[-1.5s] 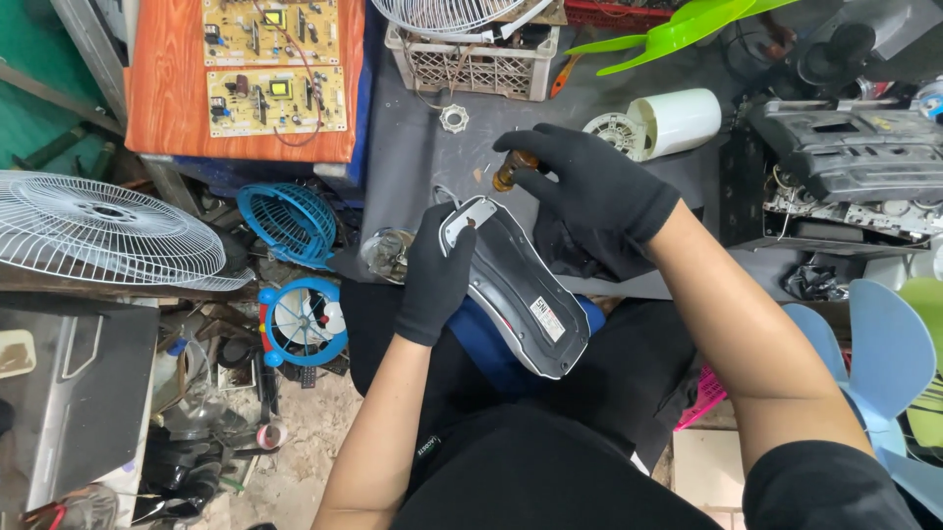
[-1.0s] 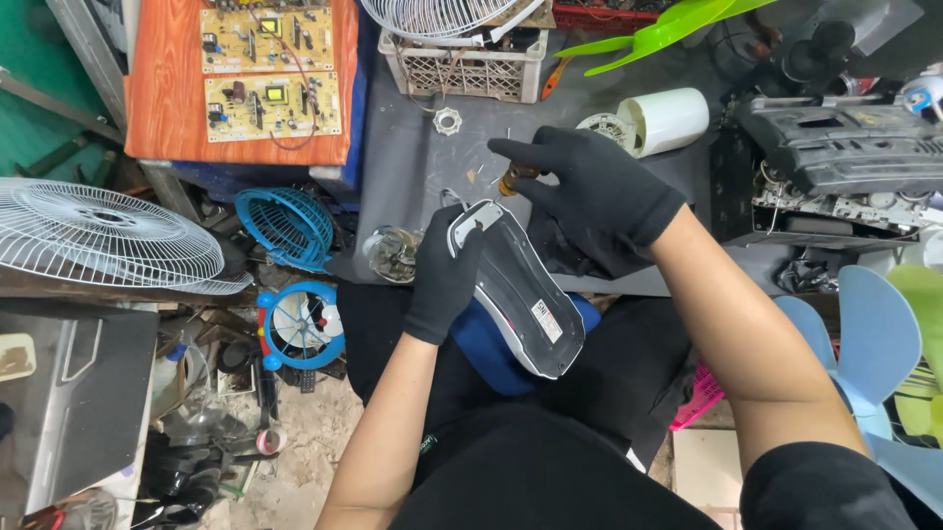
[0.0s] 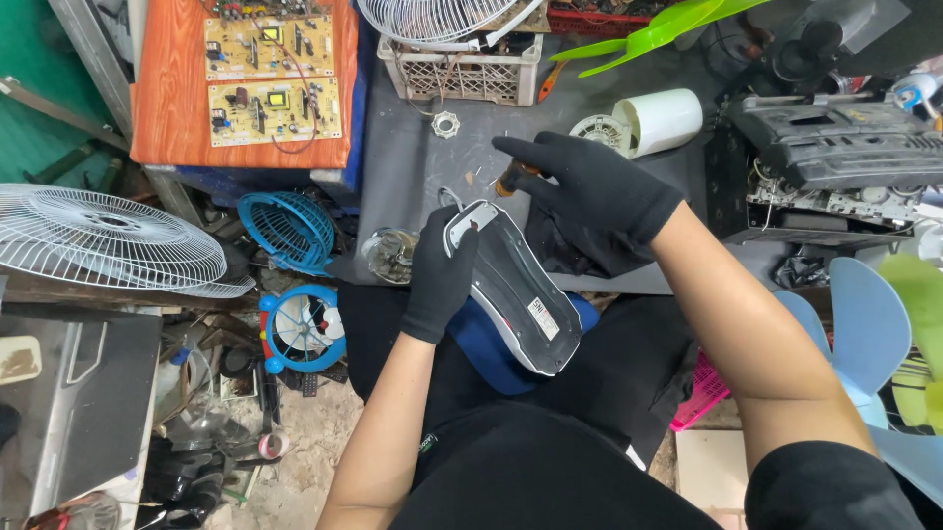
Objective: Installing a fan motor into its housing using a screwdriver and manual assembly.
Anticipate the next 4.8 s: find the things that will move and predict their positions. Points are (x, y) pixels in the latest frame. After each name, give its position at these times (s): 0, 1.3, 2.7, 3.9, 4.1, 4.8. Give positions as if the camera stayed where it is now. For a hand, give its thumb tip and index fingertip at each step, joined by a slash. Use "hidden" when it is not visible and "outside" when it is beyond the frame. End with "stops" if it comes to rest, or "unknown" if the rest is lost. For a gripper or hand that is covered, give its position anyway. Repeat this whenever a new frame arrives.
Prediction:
right hand: (515, 186)/(502, 144) (524, 190)/(516, 152) (509, 198)/(502, 164) (496, 202)/(499, 174) (498, 199)/(493, 163) (504, 190)/(500, 175)

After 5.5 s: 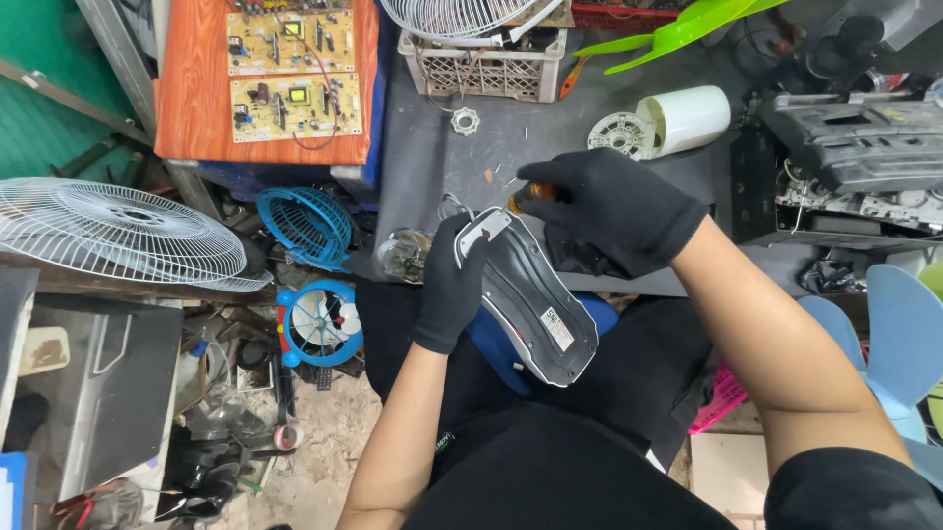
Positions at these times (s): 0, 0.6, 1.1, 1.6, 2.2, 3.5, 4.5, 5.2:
amber-handled screwdriver: (529, 193) (515, 186) (516, 182) (516, 184) (520, 182) (521, 189) (519, 201) (519, 174)
left hand: (488, 231)/(477, 214) (478, 232)/(468, 215) (480, 228)/(473, 212) (486, 230)/(477, 214) (470, 224)/(460, 206) (483, 231)/(474, 214) (475, 237)/(465, 216) (460, 236)/(457, 216)
right hand: (524, 205)/(516, 178) (506, 200)/(511, 174) (505, 191)/(511, 169) (502, 197)/(505, 165) (515, 196)/(514, 165) (516, 200)/(517, 176) (521, 215)/(528, 186) (521, 192)/(519, 162)

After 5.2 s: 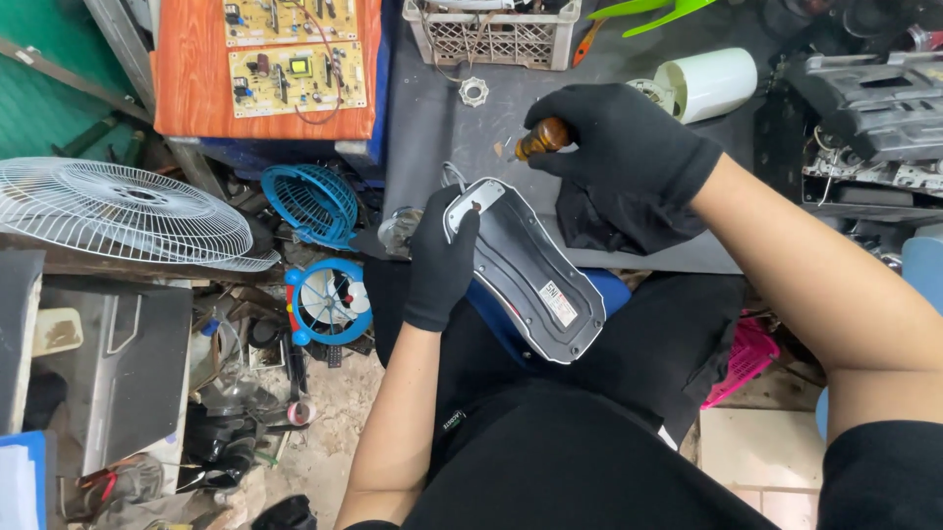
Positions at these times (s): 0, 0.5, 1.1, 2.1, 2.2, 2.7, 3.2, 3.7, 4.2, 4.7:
black fan housing with white trim: (526, 271) (534, 266) (542, 269) (543, 263) (541, 262) (534, 259) (533, 266) (537, 268) stops
amber-handled screwdriver: (533, 143) (534, 146) (540, 158) (538, 153) (535, 152) (516, 155) (514, 164) (526, 168) stops
left hand: (471, 211)/(468, 190) (481, 208)/(481, 187) (495, 209)/(494, 188) (497, 194)/(482, 174) (492, 194)/(477, 175) (477, 196)/(466, 177) (486, 202)/(473, 182) (494, 204)/(480, 183) stops
right hand: (535, 162)/(533, 129) (537, 156)/(530, 121) (539, 172)/(533, 151) (519, 147)/(541, 139) (521, 166)/(531, 137) (505, 157)/(533, 148) (513, 180)/(539, 157) (525, 187)/(544, 166) (512, 171)/(546, 174) (525, 181)/(533, 163)

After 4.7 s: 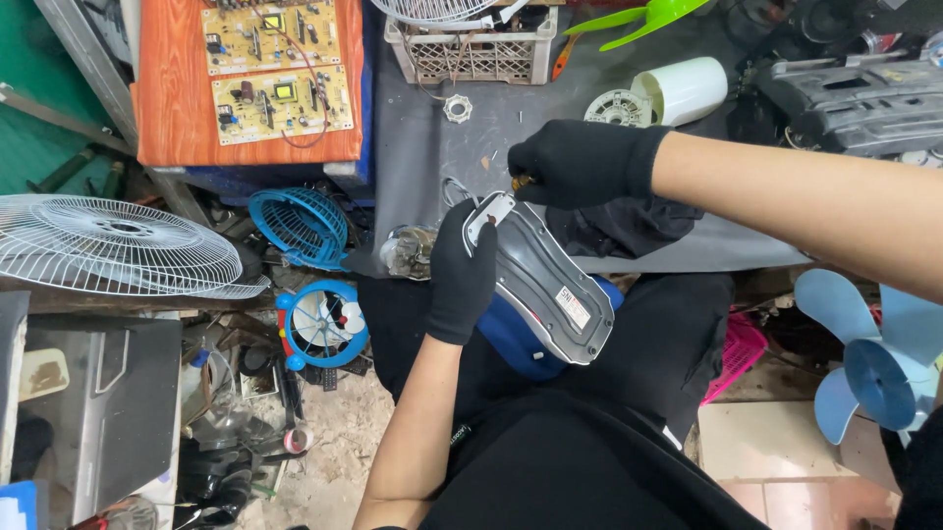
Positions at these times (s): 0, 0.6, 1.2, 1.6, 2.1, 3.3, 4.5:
right hand: (522, 193)/(527, 176) (536, 192)/(539, 179) (534, 192)/(547, 175) (522, 194)/(555, 189) (531, 200)/(533, 189) (518, 195)/(544, 186) (524, 201)/(539, 184)

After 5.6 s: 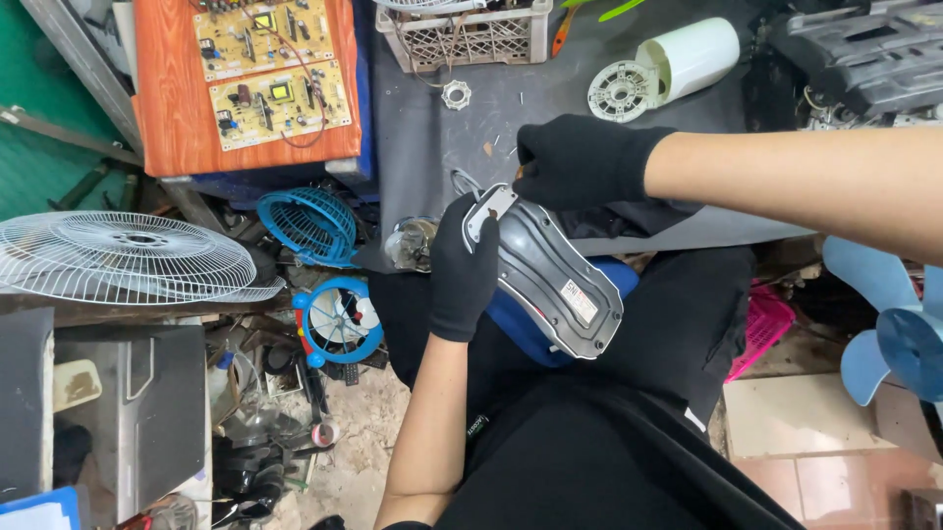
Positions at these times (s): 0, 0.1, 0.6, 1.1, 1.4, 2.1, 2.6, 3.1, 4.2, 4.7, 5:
black fan housing with white trim: (544, 272) (542, 272) (549, 273) (550, 277) (548, 275) (534, 266) (544, 279) (561, 271) (593, 243) (609, 235) (614, 222)
amber-handled screwdriver: (522, 172) (520, 176) (523, 179) (525, 187) (528, 178) (521, 149) (547, 171) (562, 175) (602, 190) (624, 167) (607, 194)
metal fan motor with grey cord: (413, 246) (413, 246) (413, 246) (413, 246) (413, 246) (413, 246) (413, 246) (413, 246) (465, 259) (491, 280) (495, 281)
left hand: (492, 210)/(478, 188) (492, 211)/(476, 190) (498, 216)/(483, 197) (502, 217)/(485, 197) (502, 214)/(486, 194) (467, 222)/(457, 198) (493, 228)/(475, 206) (511, 218)/(493, 196) (598, 230)/(577, 190) (629, 260)/(601, 225) (632, 246)/(601, 219)
right hand: (522, 173)/(538, 164) (531, 185)/(537, 163) (524, 187)/(553, 175) (536, 195)/(539, 178) (528, 192)/(536, 171) (507, 171)/(509, 144) (548, 168)/(555, 141) (573, 165)/(570, 153) (597, 184)/(606, 174) (636, 169)/(648, 158) (614, 203)/(626, 185)

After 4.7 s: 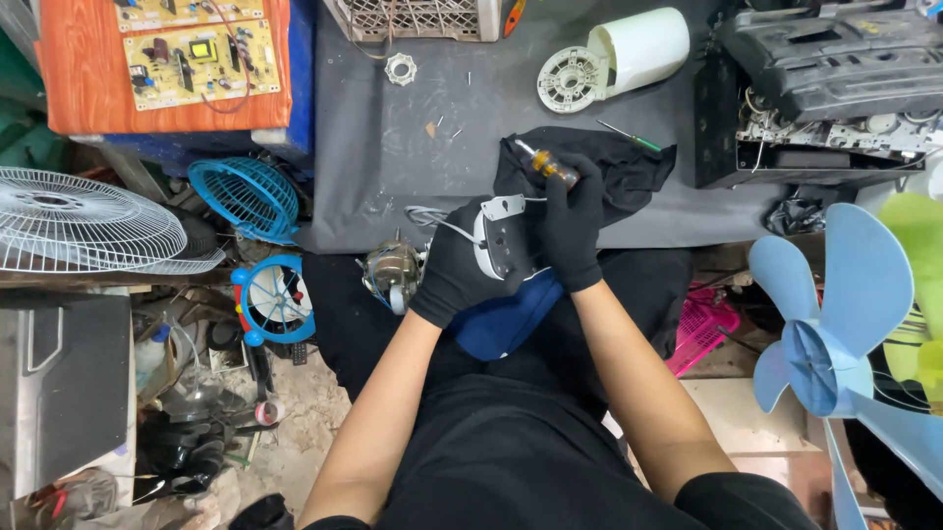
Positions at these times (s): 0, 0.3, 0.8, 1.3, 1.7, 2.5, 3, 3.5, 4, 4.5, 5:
black fan housing with white trim: (516, 236) (523, 223) (500, 211) (464, 199) (464, 208) (483, 213) (490, 209) (494, 210) (496, 218) (493, 224) (500, 231)
amber-handled screwdriver: (547, 165) (520, 192) (487, 234) (400, 211) (443, 190) (452, 134) (466, 128) (470, 130) (471, 134) (459, 148) (485, 153)
metal fan motor with grey cord: (393, 274) (396, 276) (370, 278) (345, 271) (333, 267) (343, 254) (348, 252) (352, 254) (353, 262) stops
left hand: (533, 263)/(510, 225) (535, 249)/(508, 218) (465, 211)/(453, 194) (378, 204)/(351, 172) (394, 200)/(374, 161) (430, 197)/(413, 158) (440, 193)/(420, 152) (446, 193)/(424, 152) (447, 203)/(427, 162) (446, 209)/(428, 166) (451, 213)/(439, 171)
right hand: (559, 168)/(571, 157) (526, 202)/(539, 185) (503, 248)/(515, 222) (407, 215)/(415, 182) (465, 185)/(468, 165) (459, 122)/(452, 91) (472, 119)/(464, 88) (476, 123)/(465, 91) (461, 125)/(471, 114) (444, 168)/(440, 152) (465, 162)/(479, 148)

